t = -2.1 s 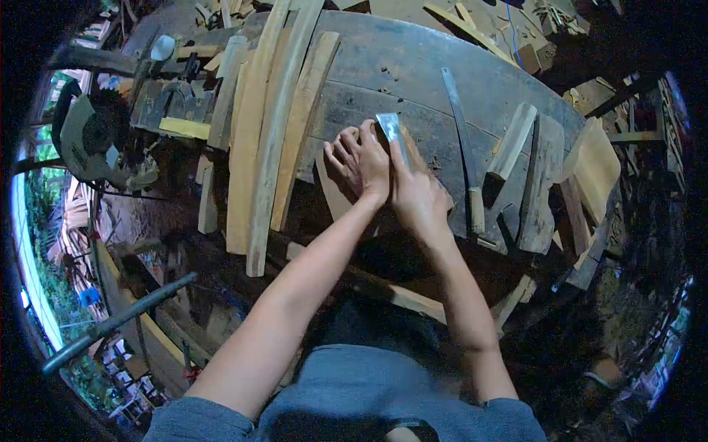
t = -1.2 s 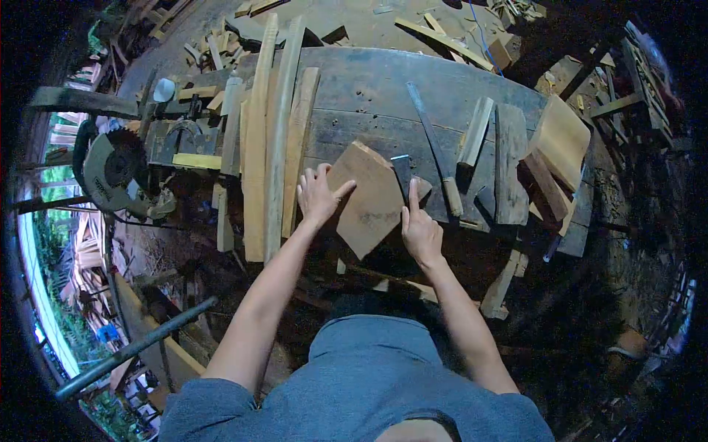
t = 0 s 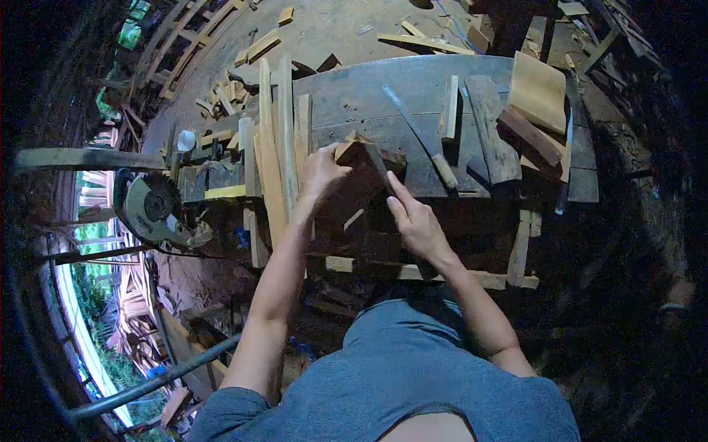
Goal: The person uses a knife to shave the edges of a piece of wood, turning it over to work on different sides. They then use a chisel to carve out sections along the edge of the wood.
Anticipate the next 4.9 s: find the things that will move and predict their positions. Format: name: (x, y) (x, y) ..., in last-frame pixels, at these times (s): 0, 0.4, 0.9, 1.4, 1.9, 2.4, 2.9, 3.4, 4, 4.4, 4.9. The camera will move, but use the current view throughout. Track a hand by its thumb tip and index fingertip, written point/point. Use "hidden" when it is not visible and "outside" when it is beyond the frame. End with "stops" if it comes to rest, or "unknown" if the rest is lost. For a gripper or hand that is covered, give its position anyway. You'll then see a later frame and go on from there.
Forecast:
flat wooden slab with rough edge: (356, 177) (357, 176) (365, 179) (362, 177) (368, 186) (364, 172) (364, 173) (371, 161) (374, 184) (392, 196) (374, 173)
wide chisel with brown wooden handle: (396, 199) (388, 198) (389, 169) (398, 199) (397, 190) (416, 206) (406, 205) (450, 213) (467, 200) (461, 198) (445, 214)
left hand: (348, 170)/(341, 145) (344, 172)/(339, 141) (355, 180)/(355, 152) (363, 167)/(356, 148) (371, 171)/(362, 156) (368, 162)/(361, 145) (368, 164)/(361, 152) (365, 168)/(371, 148) (348, 173)/(346, 175) (368, 184)/(363, 183) (362, 180)/(364, 160)
right hand: (391, 200)/(393, 172) (381, 196)/(382, 168) (387, 156)/(387, 134) (393, 198)/(392, 169) (384, 173)/(386, 150) (411, 197)/(406, 174) (401, 189)/(397, 164) (441, 190)/(436, 173) (447, 195)/(457, 183) (442, 192)/(448, 190) (434, 201)/(441, 187)

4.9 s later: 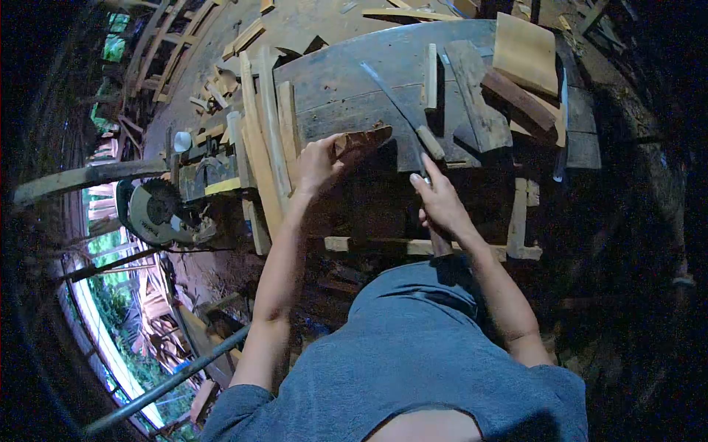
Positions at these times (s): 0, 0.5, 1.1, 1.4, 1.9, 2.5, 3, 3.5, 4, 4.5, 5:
flat wooden slab with rough edge: (354, 152) (347, 150) (348, 155) (354, 158) (348, 155) (343, 158) (343, 162) (339, 153) (342, 180) (345, 186) (340, 161)
wide chisel with brown wooden handle: (428, 188) (417, 196) (414, 218) (411, 197) (409, 214) (407, 211) (407, 206) (407, 193) (416, 203) (409, 217) (395, 200)
left hand: (342, 161)/(342, 140) (357, 159)/(364, 135) (365, 174)/(366, 142) (368, 171)/(369, 142) (364, 171)/(366, 143) (357, 169)/(358, 144) (358, 168)/(361, 142) (320, 165)/(336, 144) (327, 167)/(338, 153) (368, 146)/(367, 142) (356, 206)/(375, 164)
right hand: (414, 176)/(424, 161) (411, 187)/(407, 164) (407, 208)/(404, 183) (403, 195)/(401, 174) (400, 200)/(397, 173) (392, 192)/(390, 165) (395, 190)/(392, 167) (390, 196)/(398, 173) (384, 203)/(391, 176) (382, 200)/(384, 195) (374, 177)/(379, 176)

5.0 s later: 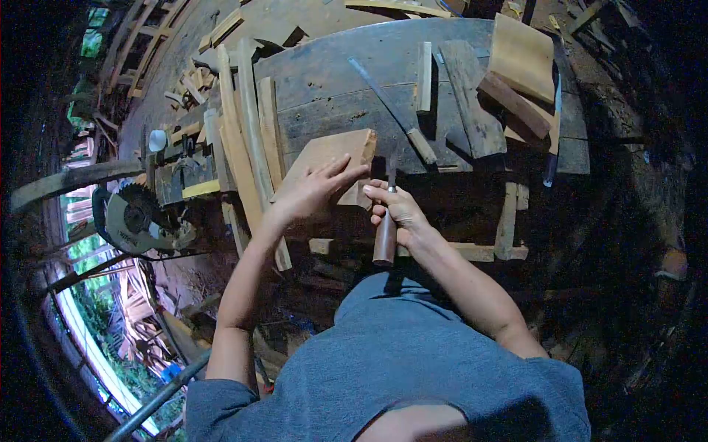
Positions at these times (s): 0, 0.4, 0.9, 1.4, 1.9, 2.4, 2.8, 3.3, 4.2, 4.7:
flat wooden slab with rough edge: (330, 168) (326, 185) (334, 195) (346, 215) (345, 214) (347, 213) stops
wide chisel with brown wooden handle: (388, 210) (405, 212) (429, 225) (420, 264) (405, 256) (404, 268) (400, 274) (397, 273) (403, 256) (400, 257)
left hand: (347, 216)/(367, 172) (323, 211)/(344, 171) (339, 211)/(367, 193) (355, 236)/(373, 209) (352, 233)/(374, 206) (348, 233)/(376, 204) (347, 236)/(374, 204) (348, 240)/(374, 204) (344, 232)/(374, 204) (343, 236)/(373, 201)
right hand: (366, 186)/(371, 183) (385, 195)/(386, 194) (420, 221)/(420, 203) (413, 252)/(406, 226) (400, 236)/(397, 217) (401, 243)/(398, 222) (398, 251)/(395, 230) (397, 252)/(389, 235) (401, 231)/(395, 214) (401, 228)/(395, 212)

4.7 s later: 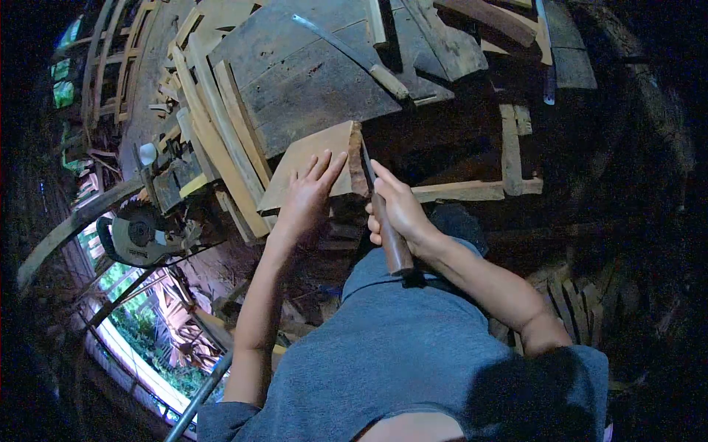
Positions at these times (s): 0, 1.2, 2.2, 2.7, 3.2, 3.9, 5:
wide chisel with brown wooden handle: (383, 209) (389, 236) (386, 239) (395, 257) (387, 242) (377, 221) (382, 227)
left hand: (321, 197)/(342, 153) (320, 194)/(341, 151) (339, 199)/(345, 159) (330, 198)/(347, 161) (324, 198)/(345, 160) (328, 201)/(343, 158) (338, 205)/(341, 153)
right hand: (375, 176)/(370, 160) (379, 202)/(374, 180) (382, 213)/(377, 190) (381, 223)/(375, 198) unknown

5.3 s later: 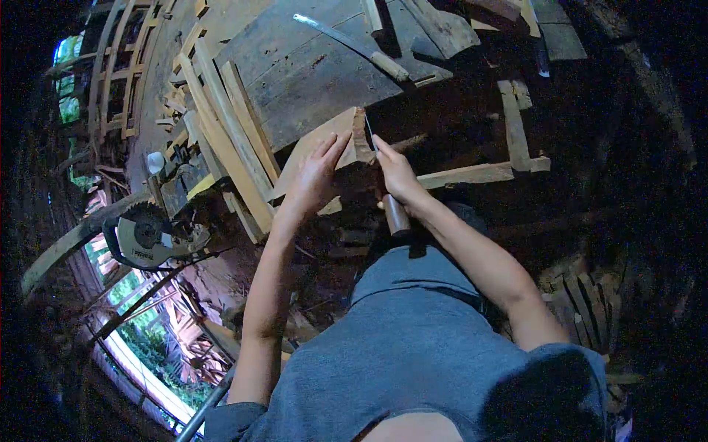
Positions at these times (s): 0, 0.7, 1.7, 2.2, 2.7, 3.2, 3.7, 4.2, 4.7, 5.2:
flat wooden slab with rough edge: (323, 151) (322, 150) (319, 150) (318, 152) (317, 149) (302, 143) (320, 155) (287, 152) (300, 146) (312, 148)
wide chisel with brown wooden handle: (386, 182) (377, 183) (375, 174) (375, 167) (391, 182) (463, 175) (475, 178) (464, 179) (428, 186) (389, 188)
left hand: (346, 183)/(346, 131) (340, 183)/(347, 132) (331, 180)/(347, 130) (349, 180)/(348, 130) (339, 180)/(346, 131) (270, 163)/(271, 130) (268, 164)/(274, 135) (281, 167)/(290, 125) (315, 170)/(341, 142) (338, 185)/(355, 143)
right hand: (374, 146)/(370, 124) (372, 148)/(367, 139) (374, 141)/(370, 131) (373, 140)/(360, 130) (380, 149)/(377, 136) (447, 159)/(446, 143) (462, 167)/(462, 153) (451, 176)/(458, 151) (416, 172)/(409, 163) (383, 171)/(380, 150)

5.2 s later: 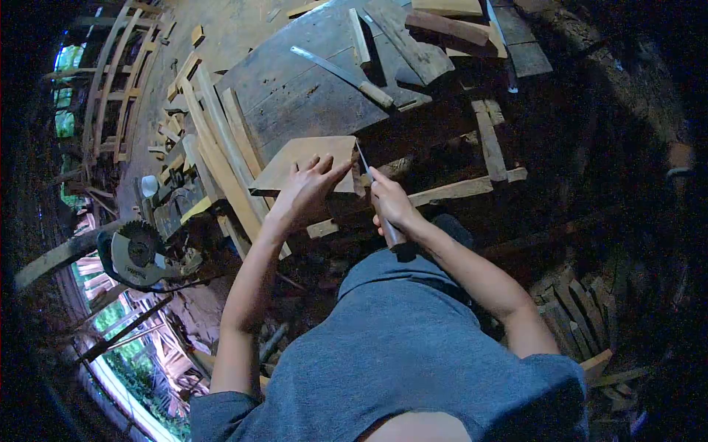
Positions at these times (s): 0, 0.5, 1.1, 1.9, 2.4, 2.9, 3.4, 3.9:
flat wooden slab with rough edge: (310, 166) (312, 165) (308, 160) (312, 148) (313, 148) (318, 153) stops
wide chisel with brown wooden handle: (379, 201) (373, 199) (368, 186) (365, 182) (362, 187) (365, 194) (360, 187) (379, 195)
left hand: (333, 200)/(349, 161) (334, 204)/(350, 164) (333, 202)/(341, 157) (317, 172)/(349, 135) (318, 172)/(355, 139) (321, 174)/(360, 142) (321, 169)/(353, 138) (310, 163)/(338, 136)
right hand: (374, 185)/(370, 168) (370, 179)/(367, 165) (358, 164)/(352, 152) (367, 160)/(364, 150) (366, 165)/(361, 157) (370, 163)/(357, 153) (363, 168)/(357, 151) (382, 172)/(380, 157)

